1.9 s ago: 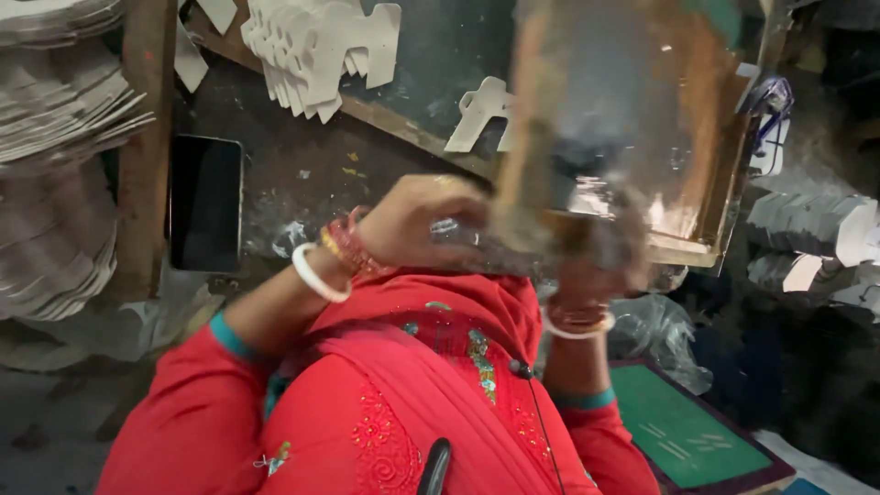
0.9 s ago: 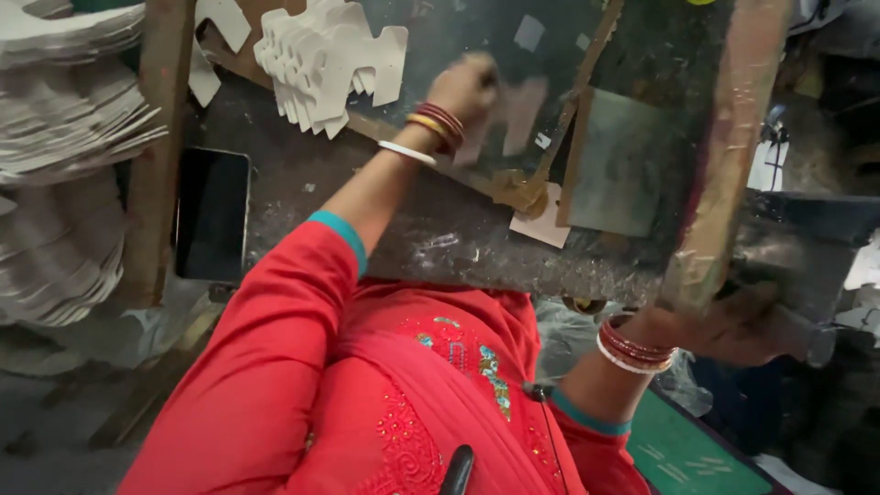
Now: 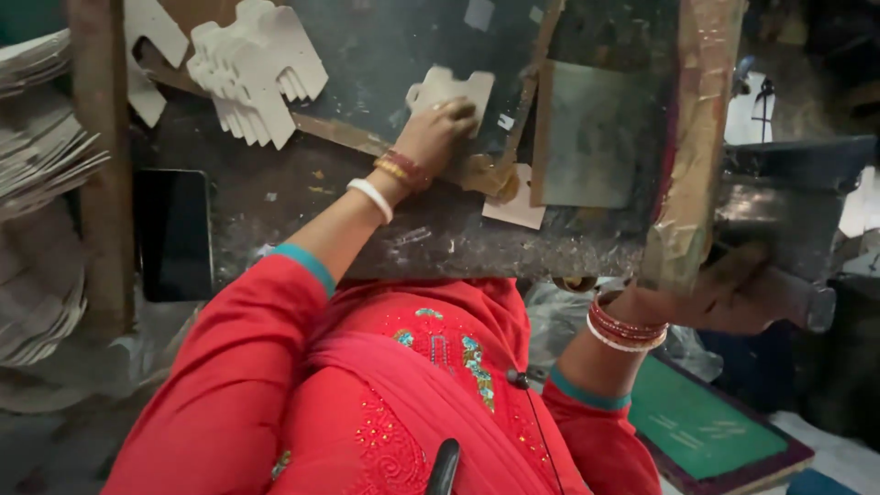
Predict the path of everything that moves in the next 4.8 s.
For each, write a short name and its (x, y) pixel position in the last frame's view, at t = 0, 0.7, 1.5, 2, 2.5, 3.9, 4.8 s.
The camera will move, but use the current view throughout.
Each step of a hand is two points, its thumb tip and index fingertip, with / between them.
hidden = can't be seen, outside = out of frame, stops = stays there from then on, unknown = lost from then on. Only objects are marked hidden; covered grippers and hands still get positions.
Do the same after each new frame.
wooden screen-printing frame: (698, 131) (688, 142) (550, 122) (555, 116) (604, 118) (701, 152) (549, 112)
small squeegee: hidden hidden (468, 81) (466, 202) hidden hidden (459, 170)
white H-shaped cutout: (451, 102) (470, 120) hidden hidden (465, 124) hidden hidden
white H-shaped cutout: (275, 60) (275, 60) (275, 60) (275, 60) (275, 60) (475, 106) hidden
left hand: (467, 137)/(474, 128) (474, 160)/(496, 156) (404, 244)/(366, 217) (407, 246)/(366, 219) (442, 131)/(443, 122) (487, 150)/(501, 136) (402, 216)/(382, 208)
right hand: (764, 251)/(797, 250) (754, 238)/(783, 220) (486, 107)/(469, 84) (472, 225)/(454, 199) (643, 236)/(652, 225) (746, 285)/(792, 295) (472, 192)/(470, 167)

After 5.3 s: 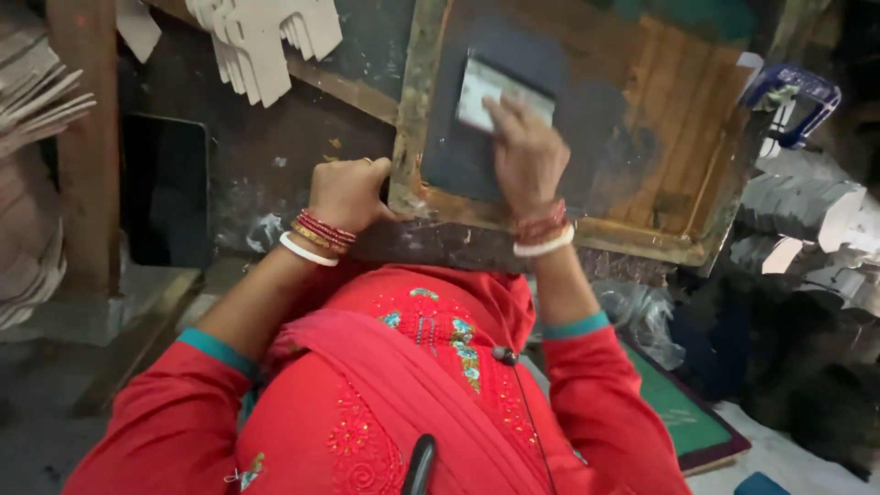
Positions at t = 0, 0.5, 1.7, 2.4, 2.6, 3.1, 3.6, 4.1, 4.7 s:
wooden screen-printing frame: (588, 103) (587, 105) (762, 98) (745, 155) (738, 143) (581, 96) (575, 96) (583, 101) (626, 107)
small squeegee: (505, 99) (510, 173) hidden hidden hidden (559, 158) (488, 85) (484, 144) hidden
white H-shaped cutout: (286, 19) (286, 19) outside (490, 82) (495, 83) hidden hidden hidden (473, 97)
left hand: (410, 217)/(377, 181) (415, 226)/(382, 192) (336, 29)/(334, 15) (494, 133)/(514, 128) (499, 139)/(519, 136) (412, 200)/(375, 180) (412, 207)/(371, 178) (411, 215)/(375, 181) (467, 212)/(470, 161)
right hand: (502, 128)/(488, 99) (511, 208)/(510, 182) (793, 272)/(801, 276) (799, 287)/(829, 291) (792, 263)/(825, 255) (571, 182)/(569, 162) (502, 104)/(498, 89) (487, 169)/(471, 140) (604, 204)/(623, 190)

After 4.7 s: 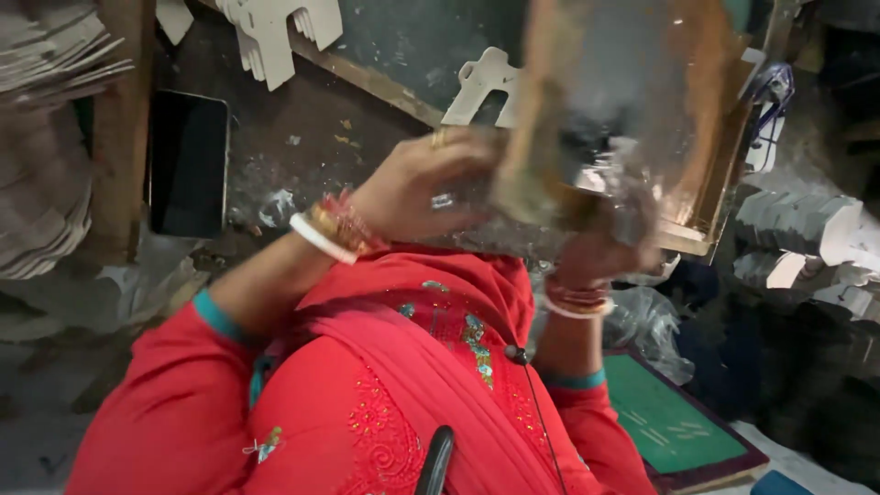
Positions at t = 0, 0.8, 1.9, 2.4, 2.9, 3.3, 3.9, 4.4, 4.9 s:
wooden screen-printing frame: (633, 96) (753, 94) (741, 147) (604, 83) (593, 95) (589, 98) (586, 96) (588, 88) (596, 85)
small squeegee: hidden hidden hidden (524, 154) (536, 65) (496, 92) (542, 147) (550, 104) (511, 88)
white H-shaped cutout: (294, 14) outside (521, 88) hidden hidden hidden hidden hidden hidden
left hand: (476, 196)/(481, 146) (351, 49)/outside (508, 137)/(532, 131) (445, 171)/(439, 164) (434, 201)/(397, 172) (433, 203)/(395, 174) (435, 199)/(395, 173) (437, 192)/(399, 160) (425, 199)/(389, 167)
right hand: (610, 190)/(629, 177) (787, 268)/(802, 271) (787, 262)/(835, 249) (550, 177)/(549, 157) (541, 84)/(548, 65) (509, 118)/(493, 94) (550, 167)/(531, 168) (572, 112)/(569, 97) (518, 114)/(505, 87)

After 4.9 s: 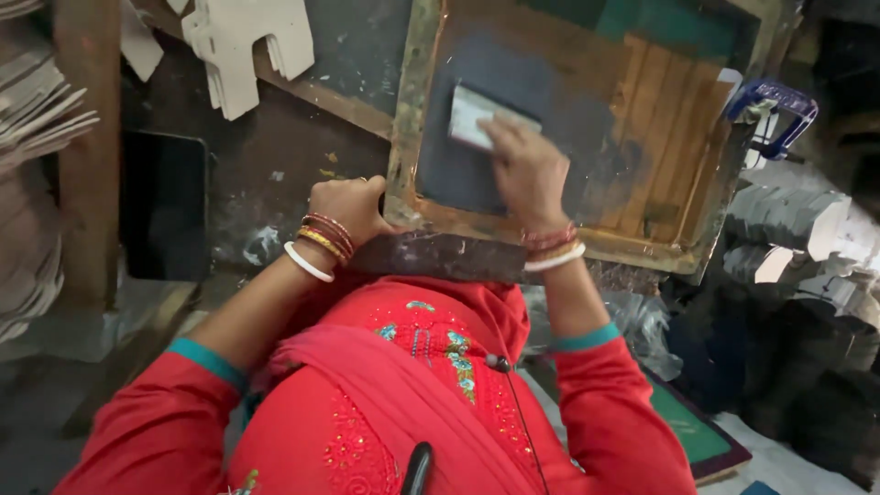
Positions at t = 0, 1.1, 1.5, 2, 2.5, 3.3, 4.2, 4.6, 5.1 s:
wooden screen-printing frame: (580, 113) (732, 127) (769, 106) (731, 160) (745, 186) (568, 105) (575, 112) (577, 115) (609, 112)
small squeegee: (492, 121) hidden hidden hidden hidden (522, 168) (485, 59) (467, 169) hidden
white H-shaped cutout: (261, 30) (261, 30) (256, 19) (426, 103) (493, 97) hidden hidden hidden (457, 109)
left hand: (410, 230)/(372, 199) (487, 61)/(479, 40) (325, 51)/(300, 5) (439, 137)/(452, 124) (496, 142)/(512, 135) (408, 202)/(392, 182) (407, 222)/(368, 195) (406, 226)/(370, 197) (458, 234)/(456, 200)
right hand: (500, 146)/(485, 120) (730, 296)/(774, 279) (740, 318)/(797, 323) (725, 285)/(767, 306) (756, 295)/(792, 309) (547, 197)/(545, 177) (503, 86)/(489, 58) (473, 199)/(456, 171) (575, 221)/(593, 212)

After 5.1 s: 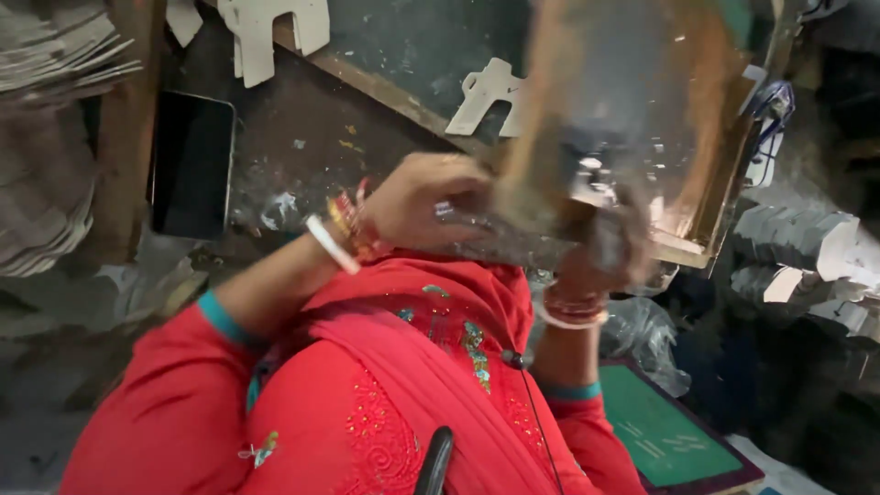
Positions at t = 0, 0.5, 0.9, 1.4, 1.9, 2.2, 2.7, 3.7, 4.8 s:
wooden screen-printing frame: (639, 103) (728, 95) (754, 93) (739, 137) (740, 170) (740, 152) (590, 103) (597, 102) (715, 105)
small squeegee: hidden hidden hidden hidden hidden hidden (531, 156) (513, 92) hidden
white H-shaped cutout: (492, 92) (512, 96) hidden hidden hidden hidden hidden hidden hidden
white H-shaped cutout: (279, 11) (279, 11) (280, 11) (473, 86) (514, 98) (515, 95) hidden hidden (503, 90)
left hand: (484, 217)/(484, 183) (503, 42)/(496, 35) (339, 54)/(327, 16) (480, 129)/(498, 112) (511, 142)/(530, 136) (511, 143)/(530, 137) (434, 176)/(414, 166) (428, 209)/(394, 177) (490, 66)/(478, 51)
right hand: (599, 211)/(618, 202) (741, 260)/(761, 249) (747, 283)/(771, 280) (773, 302)/(777, 275) (780, 327)/(786, 293) (765, 276)/(805, 259) (561, 184)/(563, 164) (516, 122)/(502, 90) (738, 252)/(786, 253)

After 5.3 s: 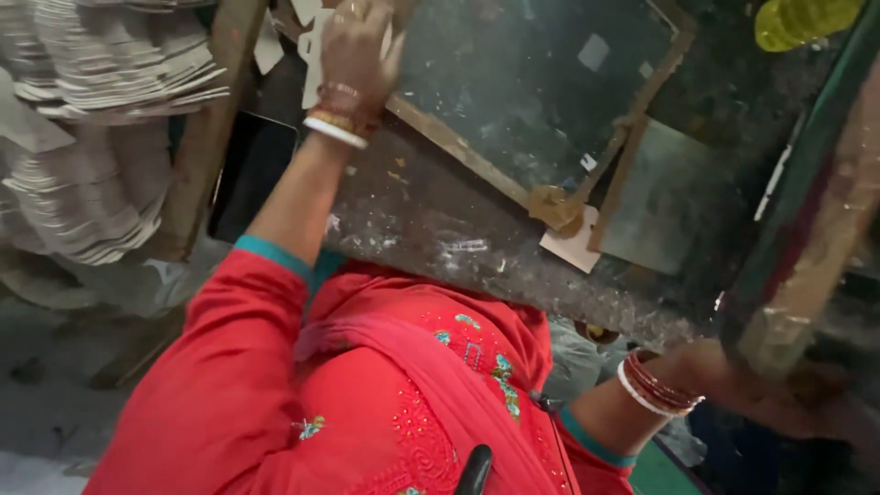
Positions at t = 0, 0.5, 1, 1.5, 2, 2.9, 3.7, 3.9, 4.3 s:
wooden screen-printing frame: (818, 199) (812, 236) (794, 254) (742, 204) (620, 155) (631, 156) (812, 143) (811, 134) (804, 169)
small squeegee: hidden hidden hidden hidden (547, 134) (581, 193) hidden hidden hidden
white H-shaped cutout: (337, 39) (540, 115) (546, 140) (544, 145) hidden hidden (550, 123) hidden hidden
white H-shaped cutout: (275, 33) (275, 33) (275, 33) (275, 33) (275, 33) (275, 33) (275, 33) (275, 33) (407, 93)
left hand: (402, 25)/(384, 14) (542, 162)/(560, 144) (549, 183)/(560, 173) (533, 207)/(555, 202) (455, 230)/(428, 197) (466, 233)/(441, 210) (539, 82)/(535, 72) outside (414, 129)/(421, 111)
right hand: (768, 391)/(848, 405) (775, 386)/(835, 416) (767, 372)/(821, 430) (784, 332)/(813, 316) (561, 155)/(555, 134) (578, 224)/(585, 203) (800, 328)/(853, 321) (789, 325)/(845, 320) (769, 346)/(832, 349)

